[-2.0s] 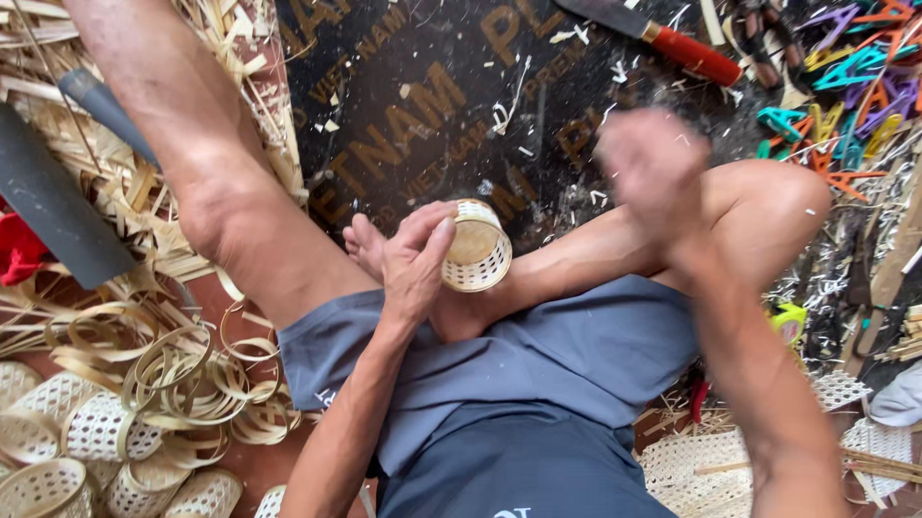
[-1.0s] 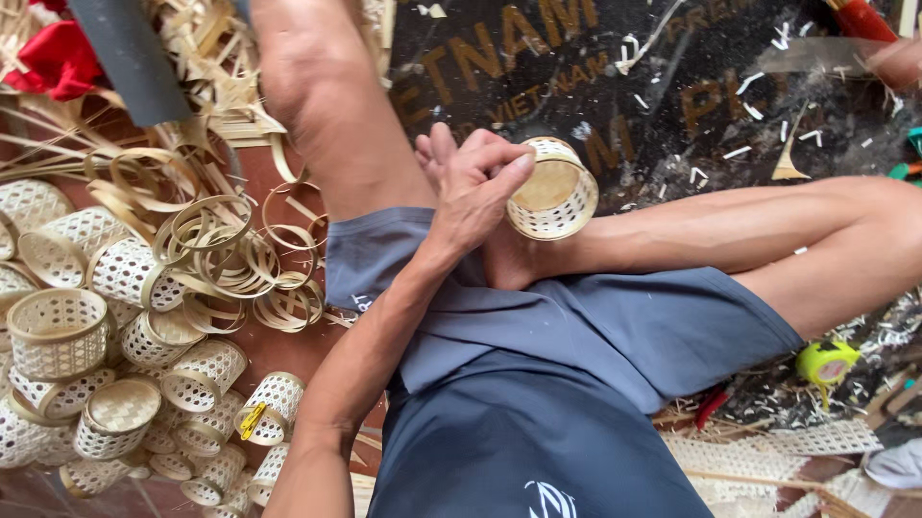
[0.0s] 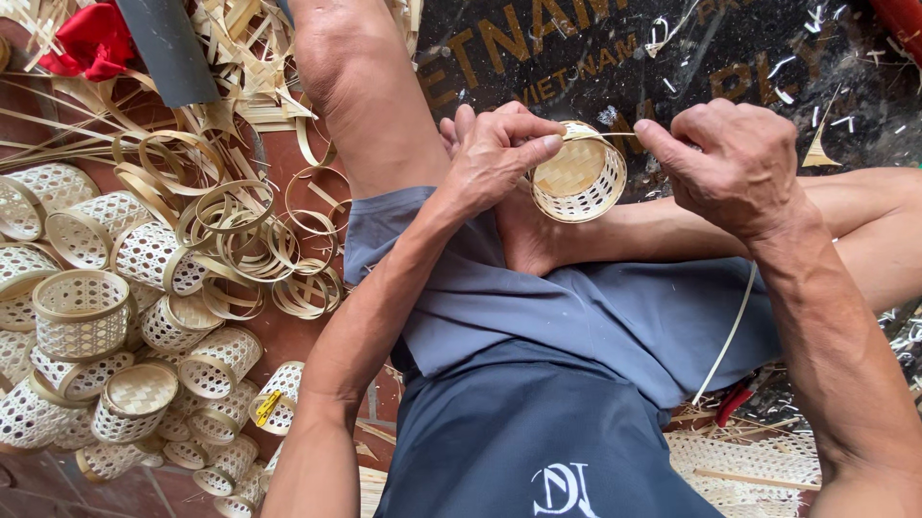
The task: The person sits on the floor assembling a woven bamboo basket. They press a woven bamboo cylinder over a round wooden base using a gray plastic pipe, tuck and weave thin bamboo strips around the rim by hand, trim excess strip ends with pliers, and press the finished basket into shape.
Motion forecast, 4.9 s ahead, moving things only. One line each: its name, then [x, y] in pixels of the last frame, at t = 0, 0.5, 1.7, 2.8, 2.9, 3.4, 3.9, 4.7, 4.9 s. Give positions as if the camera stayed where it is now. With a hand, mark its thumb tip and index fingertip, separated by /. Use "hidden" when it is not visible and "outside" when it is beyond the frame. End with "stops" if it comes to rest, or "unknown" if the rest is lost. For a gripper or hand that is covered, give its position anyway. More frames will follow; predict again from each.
thin bamboo strip: [755, 237] [748, 247] [742, 251] [736, 254] [735, 255] [727, 245] [734, 261] [600, 164] [593, 164]
left hand: [566, 139]/[568, 124] [567, 134]/[571, 126] [573, 148]/[587, 131] [569, 149]/[580, 132] [570, 149]/[581, 132] [574, 151]/[587, 133] [581, 149]/[573, 141] [574, 166]/[563, 158] [570, 166]/[556, 157]
right hand: [664, 136]/[636, 132] [668, 139]/[647, 138] [677, 151]/[648, 143] [675, 150]/[651, 143] [671, 149]/[648, 144] [658, 147]/[627, 138] [635, 153]/[630, 142] [616, 169]/[617, 166] [603, 171]/[609, 170]

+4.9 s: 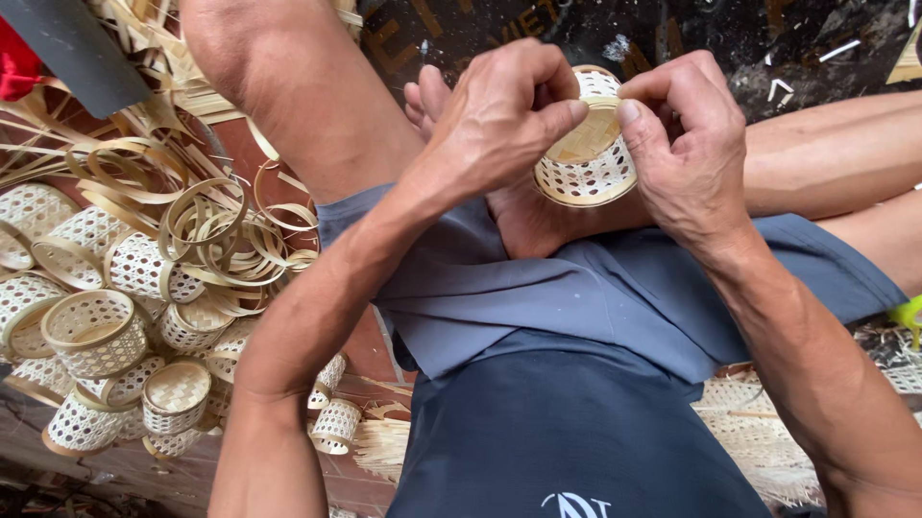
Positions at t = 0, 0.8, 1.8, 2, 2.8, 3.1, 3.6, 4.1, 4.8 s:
small woven bamboo basket: [586, 138] [570, 126] [612, 118] [611, 124] [614, 132] [621, 135] [612, 141] [607, 142] [585, 140]
thin bamboo strip: [605, 101] [703, 207] [707, 48] [685, 49] [634, 35] [602, 102] [821, 155] [638, 98] [593, 96]
left hand: [574, 108]/[555, 97] [538, 122]/[528, 109] [576, 160]/[576, 147] [569, 155]/[571, 143] [574, 157]/[571, 150] [572, 162]/[568, 159] [574, 164]/[570, 137] [582, 120]/[566, 112] [578, 106]/[559, 103]
right hand: [619, 108]/[626, 106] [594, 92]/[595, 83] [587, 142]/[594, 130] [576, 134]/[586, 127] [601, 124]/[603, 111] [628, 88]/[660, 76] [646, 103]/[651, 95] [659, 99]/[666, 86] [605, 95]/[607, 82]

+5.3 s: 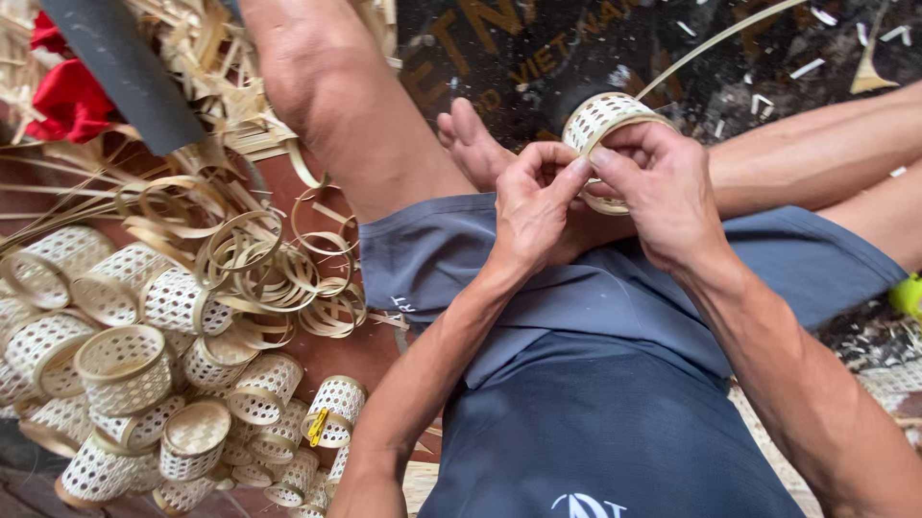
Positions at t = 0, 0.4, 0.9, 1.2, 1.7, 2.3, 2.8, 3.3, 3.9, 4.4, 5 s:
small woven bamboo basket: [614, 144] [610, 144] [614, 152] [611, 157] [609, 153] [608, 142] [609, 145] [612, 158] [604, 158] stops
thin bamboo strip: [674, 68] [640, 70] [598, 121] [614, 123] [607, 108] [626, 78] [622, 74] [599, 135] [586, 119] [581, 136] [607, 117]
left hand: [587, 153]/[584, 150] [579, 151]/[578, 152] [572, 161]/[569, 162] [574, 170]/[567, 162] [614, 119]/[599, 115] [575, 167]/[575, 160] [577, 159]/[574, 155] [573, 173]/[571, 167] [592, 130]/[582, 124] [566, 160]/[561, 154] [586, 128]/[579, 127]
right hand: [590, 149]/[592, 139] [572, 125]/[567, 119] [612, 95]/[626, 81] [622, 116]/[647, 117] [614, 104]/[618, 102] [580, 146]/[584, 140] [589, 141]/[587, 130] [617, 120]/[641, 112] [585, 115]/[593, 110] [604, 122]/[608, 114] [607, 101]/[607, 97]

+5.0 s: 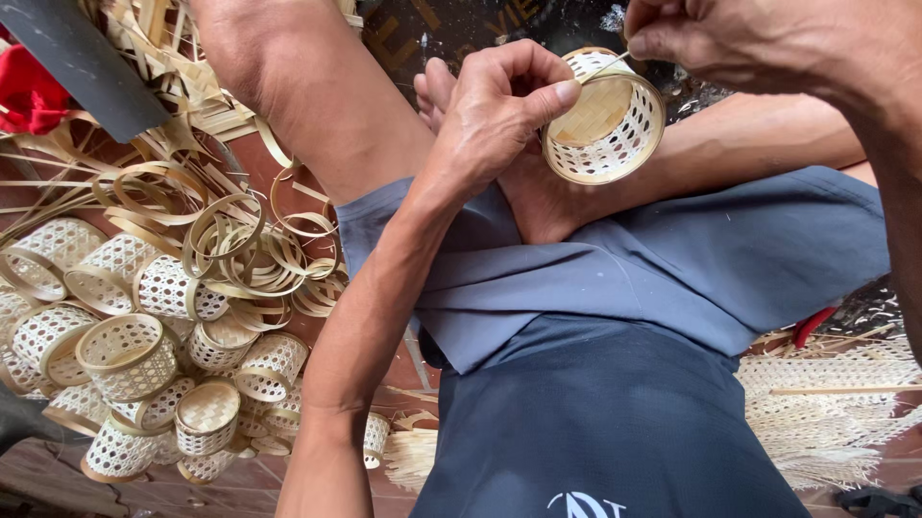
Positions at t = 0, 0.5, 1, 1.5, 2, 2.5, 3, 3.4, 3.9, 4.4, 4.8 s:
thin bamboo strip: [608, 66] [597, 80] [608, 101] [608, 108] [611, 99] [662, 68] [610, 192] hidden hidden hidden hidden
left hand: [583, 81]/[576, 79] [569, 104]/[566, 94] [575, 113]/[575, 98] [582, 124]/[582, 109] [583, 114]/[582, 104] [584, 105]/[580, 94] [578, 104]/[576, 96] [565, 103]/[565, 90] [559, 111]/[562, 89] [587, 92]/[591, 76] [587, 92]/[585, 82]
right hand: [607, 46]/[608, 41] [629, 70]/[636, 52] [637, 113]/[638, 100] [610, 105]/[624, 98] [613, 102]/[636, 101] [704, 65]/[691, 53] [664, 230]/[670, 218] [681, 52]/[690, 17] [605, 106]/[615, 89] [608, 89]/[611, 73] [658, 120]/[675, 60]

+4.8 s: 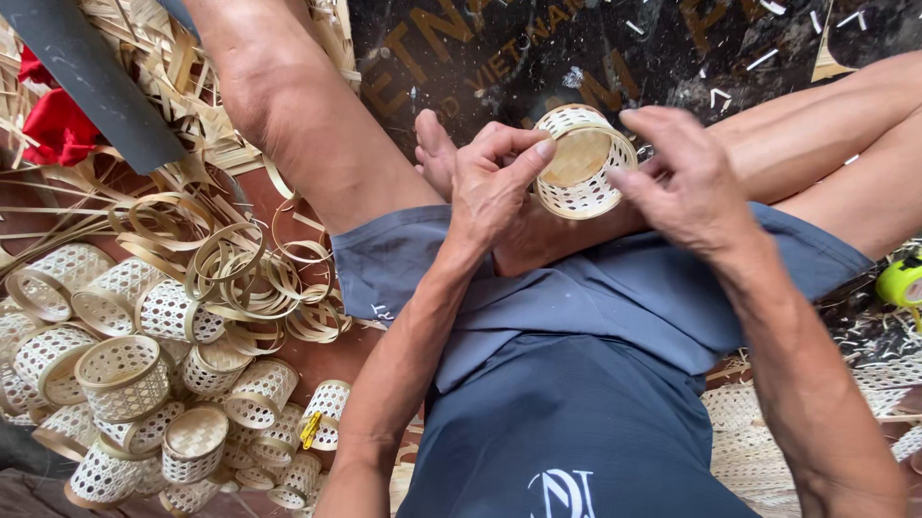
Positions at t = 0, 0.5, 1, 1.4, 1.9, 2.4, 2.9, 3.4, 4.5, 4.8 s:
small woven bamboo basket: [582, 161] [558, 256] [545, 338] [551, 337] [547, 339] [542, 345] [484, 298] [491, 298] [600, 371] [603, 365]
red-handled pruning shears: [786, 349] [786, 349] [786, 349] [786, 349] [786, 349] [786, 349] [786, 349] [786, 349] [747, 380] [750, 383]
left hand: [555, 140]/[555, 132] [528, 199]/[543, 205] [531, 300]/[547, 291] [543, 304]/[558, 297] [540, 312]/[552, 303] [528, 303]/[541, 298] [433, 226]/[452, 236] [456, 224]/[479, 218] [615, 312]/[624, 310] [610, 320]/[614, 321]
right hand: [617, 164]/[629, 115] [593, 274]/[609, 206] [598, 301]/[599, 283] [580, 300]/[582, 289] [581, 327]/[578, 296] [646, 282]/[650, 266] outside [837, 342]/[894, 345] [777, 378]/[737, 290] [795, 392]/[747, 296]

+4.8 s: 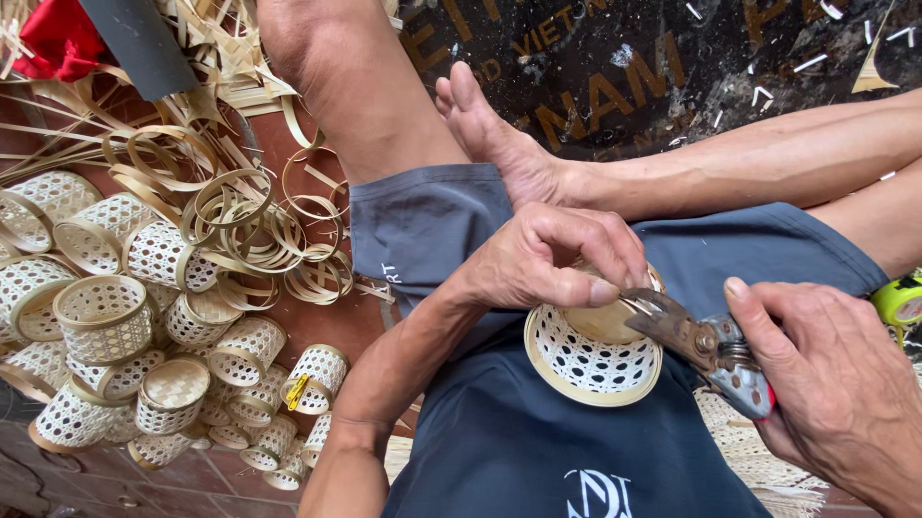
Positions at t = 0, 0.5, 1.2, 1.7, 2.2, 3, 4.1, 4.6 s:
small woven bamboo basket: [595, 334] [605, 338] [596, 265] [611, 125] [593, 137] [603, 134] [613, 135] [631, 124]
red-handled pruning shears: [728, 360] [732, 357] [725, 123] [701, 3] stops
left hand: [606, 292]/[611, 293] [605, 294]/[617, 293] [585, 219]/[601, 211] [600, 71]/[612, 46] [583, 114]/[595, 94] [582, 123]/[583, 96] [574, 172]/[565, 125] [597, 160]/[595, 114]
right hand: [761, 377]/[735, 282] [762, 372]/[728, 278] [715, 141]/[740, 53] [633, 82]/[639, 47] [613, 129]/[605, 112] [634, 106]/[628, 89] [645, 171]/[677, 128] [600, 196]/[610, 172]

